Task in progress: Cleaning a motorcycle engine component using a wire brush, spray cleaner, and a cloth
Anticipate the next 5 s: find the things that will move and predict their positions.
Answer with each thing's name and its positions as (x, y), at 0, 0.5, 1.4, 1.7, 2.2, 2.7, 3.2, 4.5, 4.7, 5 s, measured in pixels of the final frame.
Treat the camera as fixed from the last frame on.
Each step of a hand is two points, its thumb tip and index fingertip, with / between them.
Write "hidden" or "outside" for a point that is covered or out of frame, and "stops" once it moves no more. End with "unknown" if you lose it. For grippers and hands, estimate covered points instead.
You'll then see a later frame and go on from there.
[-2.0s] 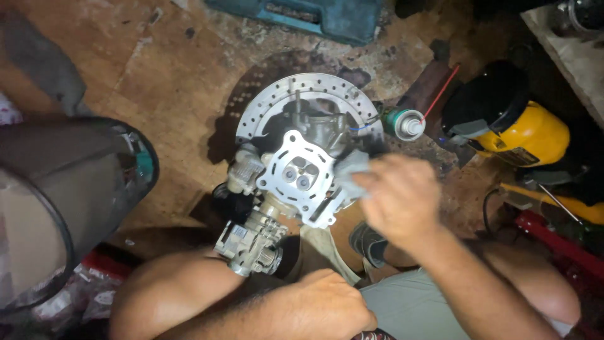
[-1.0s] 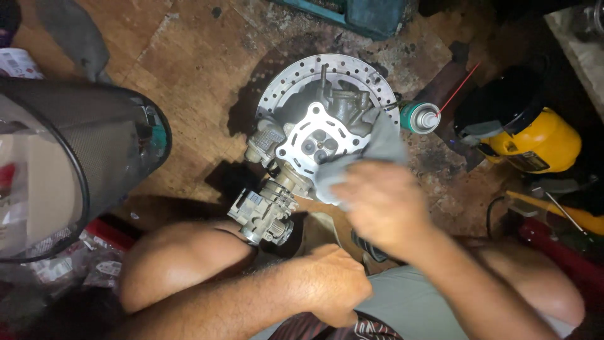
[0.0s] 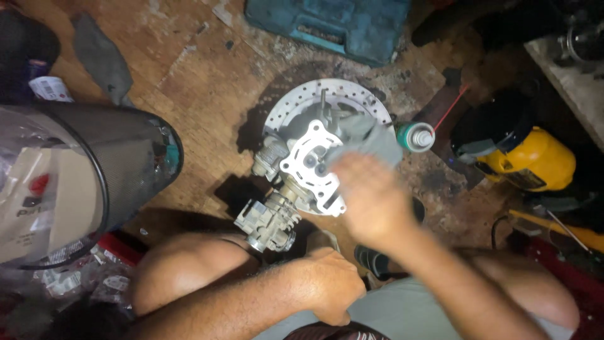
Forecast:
grey cleaning cloth: (366, 144) (368, 160) (280, 98) (197, 75) (223, 25) (281, 69) (315, 134) (228, 66) (189, 34) (235, 80)
wooden-handled wire brush: hidden hidden hidden hidden hidden outside (295, 165) (288, 146) (261, 143) (267, 131)
left hand: (340, 318)/(336, 300) (357, 306)/(361, 286) (256, 74)/(267, 58) (204, 48)/(203, 9) (166, 18)/outside (186, 54)/outside (220, 80)/(294, 77) (250, 92)/(268, 88) (241, 83)/(239, 86) (259, 122)/(249, 117)
right hand: (351, 193)/(335, 170) (352, 203)/(343, 179) (357, 193)/(363, 146) unknown

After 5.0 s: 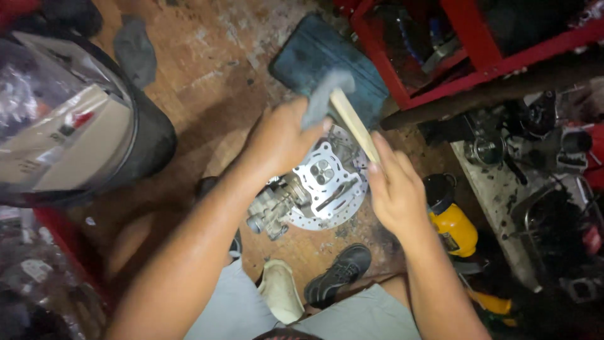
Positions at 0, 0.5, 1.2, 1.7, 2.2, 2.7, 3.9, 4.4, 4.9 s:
grey cleaning cloth: (323, 96) (315, 193) (312, 188) (315, 188) (315, 187) (318, 188) stops
wooden-handled wire brush: (356, 127) (315, 112) (308, 124) (307, 114) (346, 152) (324, 141) (340, 153) (334, 145) (299, 140)
left hand: (329, 128)/(314, 125) (297, 193)/(292, 175) (292, 184)/(292, 175) (292, 183)/(293, 174) (293, 185)/(292, 174) (293, 193)/(296, 175) (294, 194)/(297, 176) (295, 196)/(299, 178) (297, 198)/(300, 179)
right hand: (372, 165)/(371, 136) (337, 152)/(333, 135) (329, 160)/(324, 143) (332, 151)/(329, 140) (360, 174)/(353, 160) (348, 169)/(340, 156) (361, 173)/(352, 161) (357, 170)/(349, 158) (335, 162)/(326, 152)

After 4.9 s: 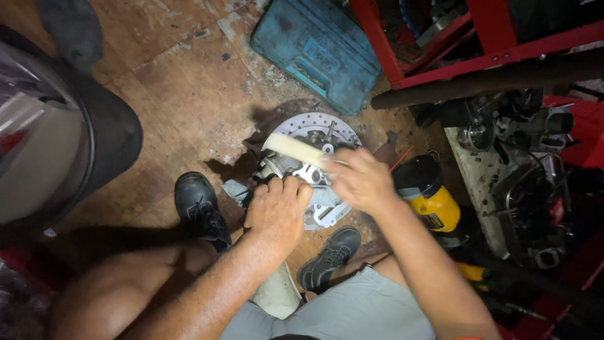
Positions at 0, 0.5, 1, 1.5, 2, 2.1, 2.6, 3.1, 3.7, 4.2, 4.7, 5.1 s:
wooden-handled wire brush: (302, 152) (353, 156) (312, 152) (328, 149) (358, 168) (339, 155) (312, 147) (350, 163) (312, 155) (322, 150) (358, 153) (363, 158)
right hand: (339, 171)/(330, 161) (370, 175)/(362, 164) (345, 174)/(335, 164) (354, 172)/(345, 160) (373, 186)/(365, 173) (363, 177)/(357, 165) (346, 170)/(339, 157) (371, 186)/(364, 173) (347, 178)/(339, 167) (351, 172)/(344, 162) (376, 172)/(369, 162) (384, 180)/(378, 169)

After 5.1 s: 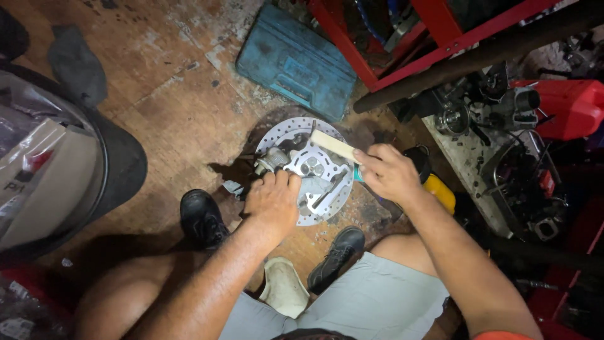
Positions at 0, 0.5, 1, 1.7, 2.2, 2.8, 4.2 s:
grey cleaning cloth: (312, 189) (284, 131) (333, 154) (332, 163) (344, 163) (335, 154) (362, 195)
wooden-handled wire brush: (340, 149) (392, 145) (396, 142) (403, 148) (402, 145) (405, 143) (409, 139)
left hand: (294, 207)/(290, 180) (290, 137)/(271, 131) (326, 156)/(312, 158) (327, 167)/(321, 155) (332, 183)/(349, 158) (333, 183)/(345, 161) (363, 208)/(364, 195)
right hand: (363, 165)/(355, 156) (398, 167)/(409, 147) (407, 163)/(417, 144) (414, 168)/(425, 151) (414, 167)/(425, 148) (416, 164)/(425, 145) (421, 161)/(431, 143)

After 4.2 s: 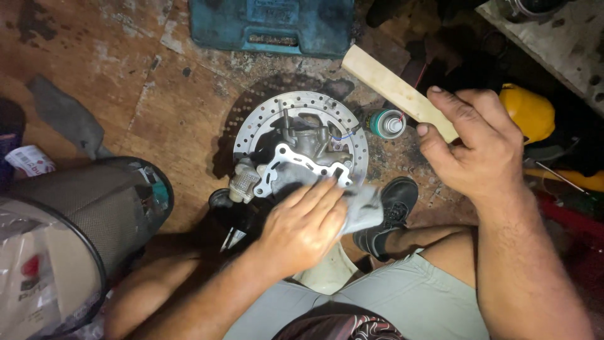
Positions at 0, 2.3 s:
grey cleaning cloth: (340, 200) (296, 184)
left hand: (345, 217)/(342, 200) (292, 217)/(288, 215)
right hand: (428, 123)/(438, 90) outside

